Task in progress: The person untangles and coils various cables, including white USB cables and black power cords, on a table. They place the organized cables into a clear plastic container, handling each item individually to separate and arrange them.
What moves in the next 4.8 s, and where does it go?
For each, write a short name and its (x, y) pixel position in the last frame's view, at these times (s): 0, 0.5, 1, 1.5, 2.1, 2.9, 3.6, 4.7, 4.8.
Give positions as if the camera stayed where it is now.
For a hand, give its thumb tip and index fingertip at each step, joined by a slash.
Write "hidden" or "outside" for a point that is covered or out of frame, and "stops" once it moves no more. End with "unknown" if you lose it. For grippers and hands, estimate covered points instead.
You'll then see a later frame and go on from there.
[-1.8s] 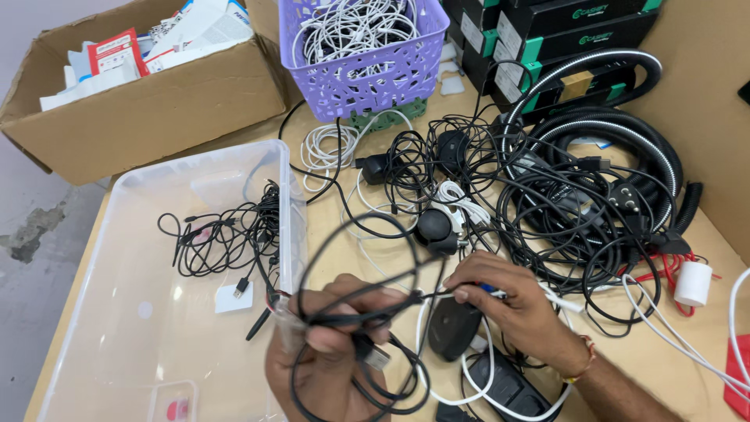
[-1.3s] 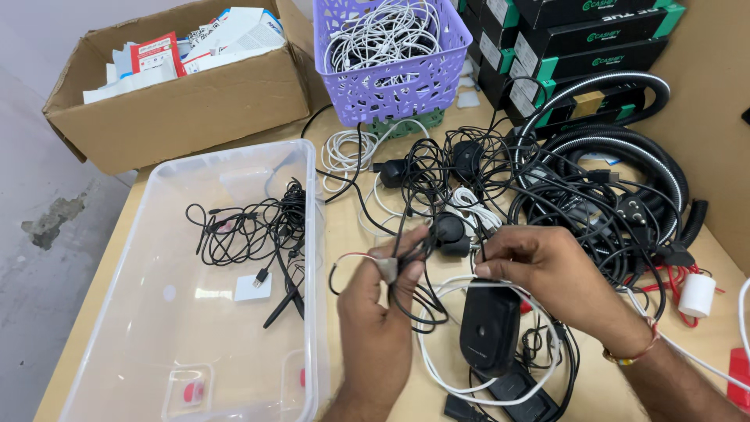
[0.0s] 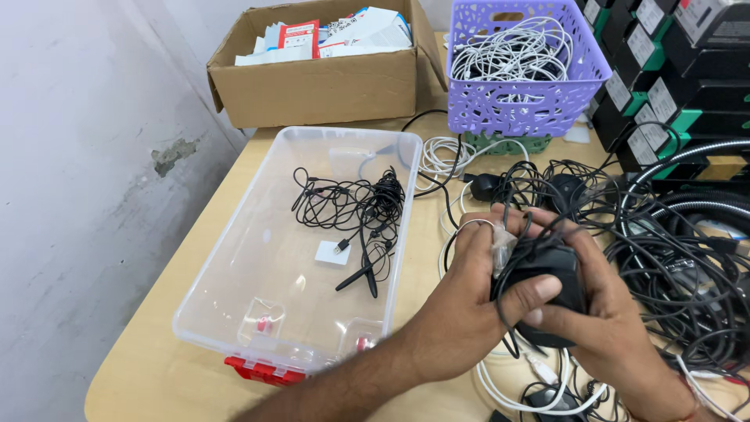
black wired mouse: (547, 291) (419, 180) (335, 175) (339, 191) (348, 185) (363, 181) stops
left hand: (557, 289)/(528, 226) (350, 181)/(337, 176) (317, 217)/(306, 210) (341, 244)/(319, 183) (333, 232)/(324, 184) (539, 326)/(541, 313) (540, 264)/(525, 228) (533, 257)/(540, 233) (539, 256)/(547, 228)
right hand: (524, 308)/(534, 216) (413, 203)/(419, 151) (347, 198)/(337, 158) (346, 213)/(349, 180) (352, 170)/(363, 165) (562, 219)/(555, 212) (572, 217)/(565, 212) (565, 259)/(548, 240) (555, 257)/(551, 246)

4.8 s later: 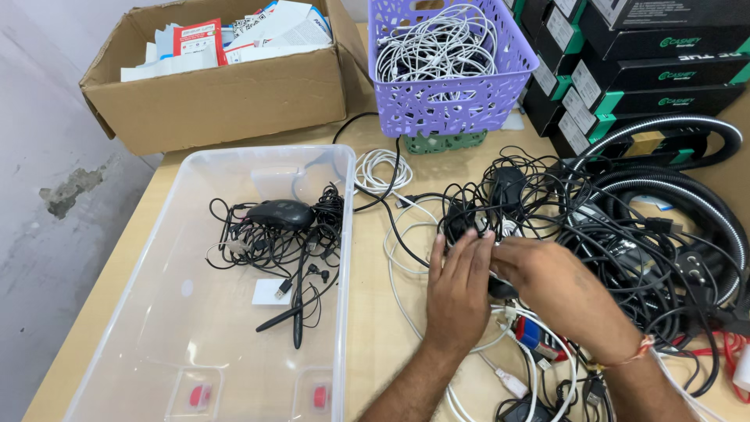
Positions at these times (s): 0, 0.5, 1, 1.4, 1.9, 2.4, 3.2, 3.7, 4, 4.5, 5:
long white cable: (383, 175) (492, 247) (425, 196) (448, 206) (491, 235) (501, 249) (465, 214) (518, 250) (458, 228) (414, 207) (416, 213)
left hand: (482, 269)/(485, 239) (480, 257)/(505, 266) (404, 231)/(419, 206) (492, 231)/(502, 207) (532, 248)/(521, 257) (470, 270)/(509, 288) (503, 232)/(513, 228) (535, 247)/(535, 284) (447, 246)/(477, 281) (392, 238)/(429, 256) (389, 226)/(424, 243)
right hand: (497, 268)/(492, 256) (522, 250)/(522, 238) (547, 206)/(546, 203) (505, 254)/(511, 242) (522, 257)/(534, 249) (563, 243)/(562, 229) (509, 259)/(516, 245) (543, 253)/(546, 234) (540, 250)/(525, 223) (495, 294)/(506, 270) (605, 208)/(593, 205)

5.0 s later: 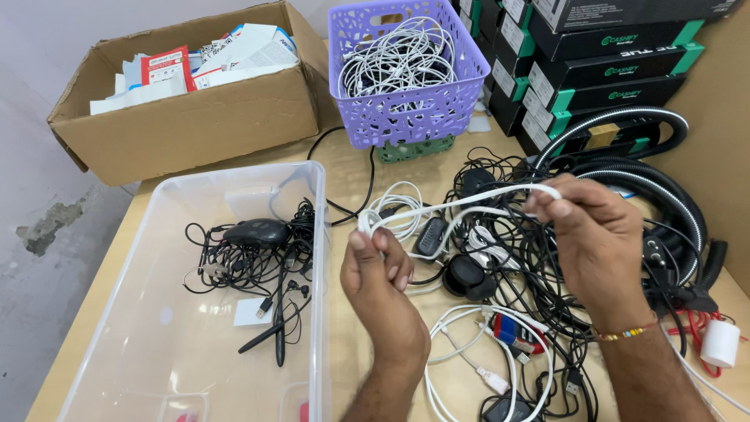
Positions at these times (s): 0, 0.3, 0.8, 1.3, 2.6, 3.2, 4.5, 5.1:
long white cable: (393, 219) (403, 212) (441, 228) (498, 245) (493, 247) (388, 214) (439, 221) (458, 240)
left hand: (352, 235)/(387, 249) (382, 229)/(416, 244) (460, 227)/(475, 248) (476, 251)/(489, 284) (493, 254)/(502, 281) (341, 245)/(380, 241) (473, 232)/(456, 240) (421, 218)/(433, 240)
right hand: (553, 204)/(543, 201) (514, 249)/(513, 232) (484, 269)/(479, 250) (552, 246)/(554, 233) (512, 246)/(516, 226) (517, 218)/(516, 210) (479, 267)/(495, 250) (529, 249)/(530, 231)

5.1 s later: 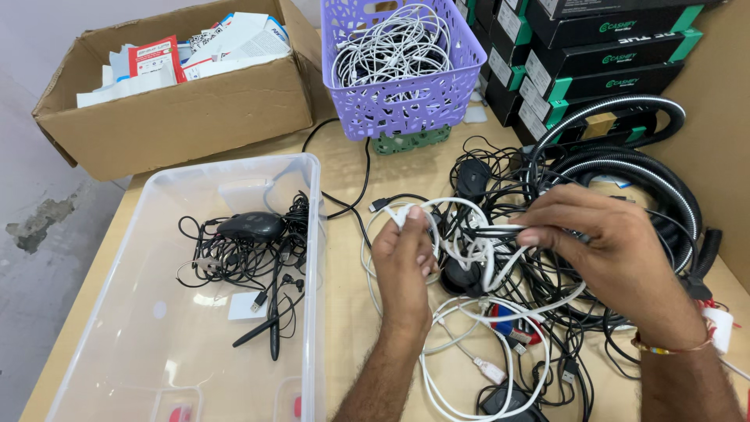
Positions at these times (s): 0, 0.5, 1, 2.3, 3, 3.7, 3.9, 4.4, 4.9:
long white cable: (451, 232) (435, 221) (456, 233) (619, 157) (507, 199) (484, 231) (489, 235) (475, 231) (464, 216)
left hand: (414, 211)/(426, 232) (356, 225)/(376, 228) (414, 238)/(416, 237) (451, 270)/(467, 245) (468, 251)/(487, 244) (445, 233)/(464, 236) (387, 222)/(415, 226) (404, 216)/(420, 210) (415, 217)/(420, 210)
right hand: (521, 240)/(522, 222) (580, 245)/(578, 236) (512, 231)/(516, 221) (702, 161)/(724, 142) (618, 178)/(635, 155) (528, 226)/(513, 194) (566, 195)/(551, 170) (554, 198)/(537, 177) (487, 271)/(470, 254)

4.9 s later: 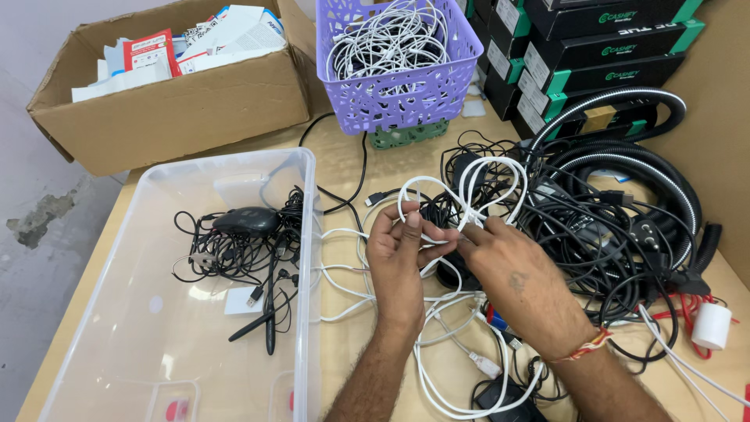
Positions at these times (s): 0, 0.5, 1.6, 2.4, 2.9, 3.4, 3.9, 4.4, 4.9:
long white cable: (463, 211) (436, 196) (520, 226) (471, 247) (430, 243) (454, 265) (459, 215) (458, 226) (492, 253)
left hand: (412, 213)/(418, 206) (392, 209)/(395, 204) (500, 259)/(490, 228) (389, 234)/(368, 209) (448, 236)/(502, 213) (519, 303)/(499, 360) (345, 244)/(381, 231) (434, 227)/(446, 212) (479, 265)/(478, 303)
right hand: (486, 268)/(469, 250) (469, 244)/(456, 223) (601, 182)/(593, 175) (725, 188)/(721, 175) (484, 265)/(478, 234) (501, 291)/(454, 252) (534, 221)/(520, 208) (479, 291)/(475, 284) (521, 258)/(524, 234)

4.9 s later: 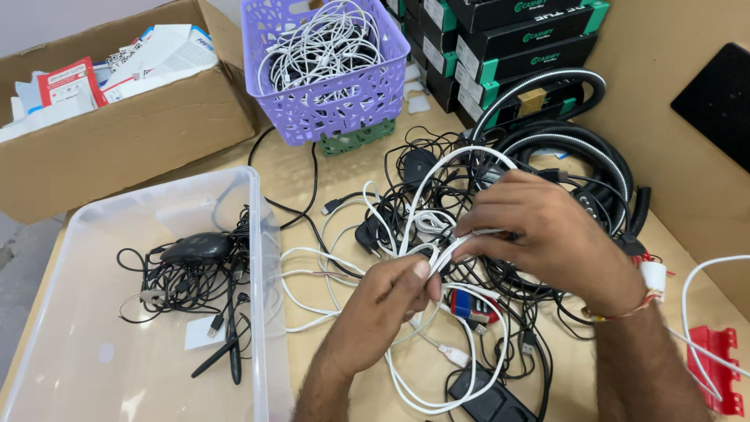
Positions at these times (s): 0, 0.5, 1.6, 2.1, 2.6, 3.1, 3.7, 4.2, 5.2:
long white cable: (436, 252) (352, 229) (443, 259) (362, 234) (374, 247) (438, 249) (332, 233) (345, 239) (420, 246)
left hand: (425, 265)/(431, 302) (278, 262)/(312, 266) (442, 274)/(438, 310) (295, 250)/(324, 276) (367, 224)/(391, 229) (427, 259)/(436, 294) (258, 271)/(298, 277) (353, 223)/(364, 216) (364, 246)/(391, 284)
right hand: (462, 253)/(463, 229) (539, 166)/(541, 155) (474, 249)/(472, 227) (525, 196)/(516, 190) (440, 287)/(421, 274) (461, 239)/(460, 223) (475, 208)/(465, 199) (424, 275)/(414, 267) (500, 209)/(495, 181)

